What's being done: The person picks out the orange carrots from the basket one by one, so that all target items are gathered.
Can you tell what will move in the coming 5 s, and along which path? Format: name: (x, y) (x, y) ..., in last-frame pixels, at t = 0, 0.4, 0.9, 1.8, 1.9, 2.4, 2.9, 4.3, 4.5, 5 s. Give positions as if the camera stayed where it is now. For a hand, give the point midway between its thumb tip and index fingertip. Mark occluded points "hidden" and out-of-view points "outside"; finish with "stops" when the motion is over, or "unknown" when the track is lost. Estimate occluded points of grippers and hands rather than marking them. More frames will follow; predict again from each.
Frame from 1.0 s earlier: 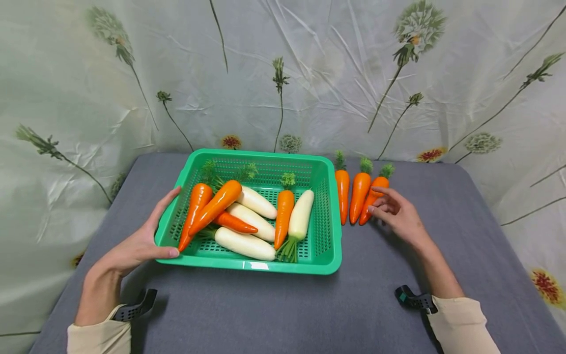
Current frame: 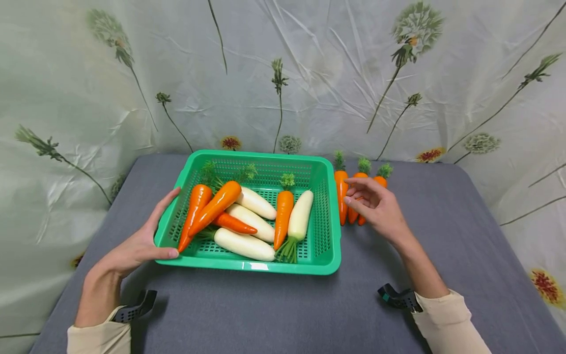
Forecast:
right hand: (345, 192) (335, 195) (314, 203) (291, 197) (290, 196) (287, 194) (284, 197) (275, 206) (276, 204) (272, 208)

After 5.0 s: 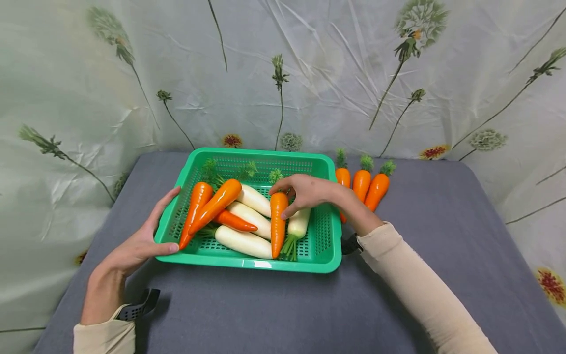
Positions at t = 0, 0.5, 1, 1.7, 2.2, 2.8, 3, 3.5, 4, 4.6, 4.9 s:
orange toy carrot: (279, 221) (276, 219) (277, 208) (282, 199) (297, 187) (322, 173) (331, 171) (350, 172) (360, 178) (372, 183) (380, 186)
right hand: (272, 206) (265, 207) (267, 192) (277, 179) (293, 165) (320, 149) (329, 146) (351, 148) (363, 157) (377, 162) (384, 165)

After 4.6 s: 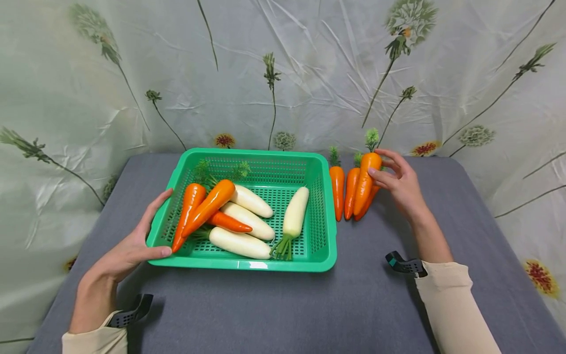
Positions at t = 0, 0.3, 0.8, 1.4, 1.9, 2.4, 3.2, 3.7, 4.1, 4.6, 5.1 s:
orange toy carrot: (366, 181) (374, 183) (385, 186) (385, 192) (385, 195) stops
right hand: (370, 160) (377, 163) (389, 167) (392, 174) (391, 177) (394, 178) (369, 167) (342, 163) (327, 160) (307, 155) (288, 150)

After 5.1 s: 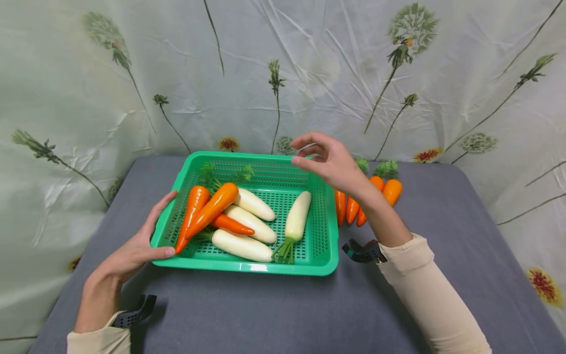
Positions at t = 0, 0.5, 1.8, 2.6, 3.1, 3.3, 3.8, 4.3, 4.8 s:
orange toy carrot: (213, 207) (213, 207) (213, 207) (213, 208) (212, 210) (219, 206) (232, 183) (245, 166) (253, 156)
right hand: (291, 154) (275, 153) (235, 172) (224, 191) (217, 197) (216, 192) (223, 169) (235, 148) (246, 136)

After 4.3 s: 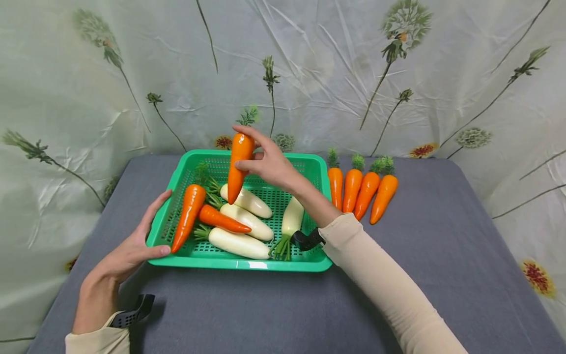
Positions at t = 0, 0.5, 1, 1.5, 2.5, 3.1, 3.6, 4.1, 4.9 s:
orange toy carrot: (240, 164) (247, 154) (264, 147) (284, 146) (333, 150) (357, 156) (369, 166) (381, 177) (394, 189)
right hand: (229, 146) (240, 134) (258, 126) (282, 124) (335, 128) (360, 136) (371, 147) (383, 160) (400, 174)

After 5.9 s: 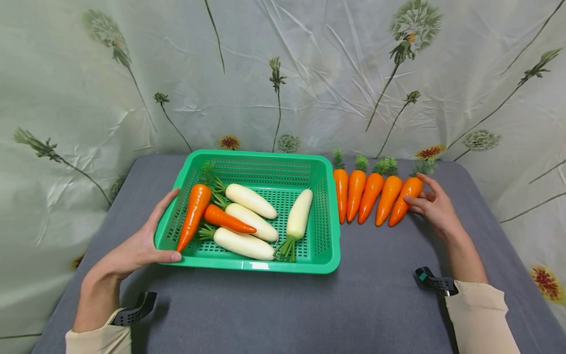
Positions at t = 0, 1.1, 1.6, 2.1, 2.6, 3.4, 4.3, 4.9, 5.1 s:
right hand: (410, 184) (413, 184) (397, 173) (365, 164) (333, 159) (292, 158) (263, 164) (247, 179) (244, 187)

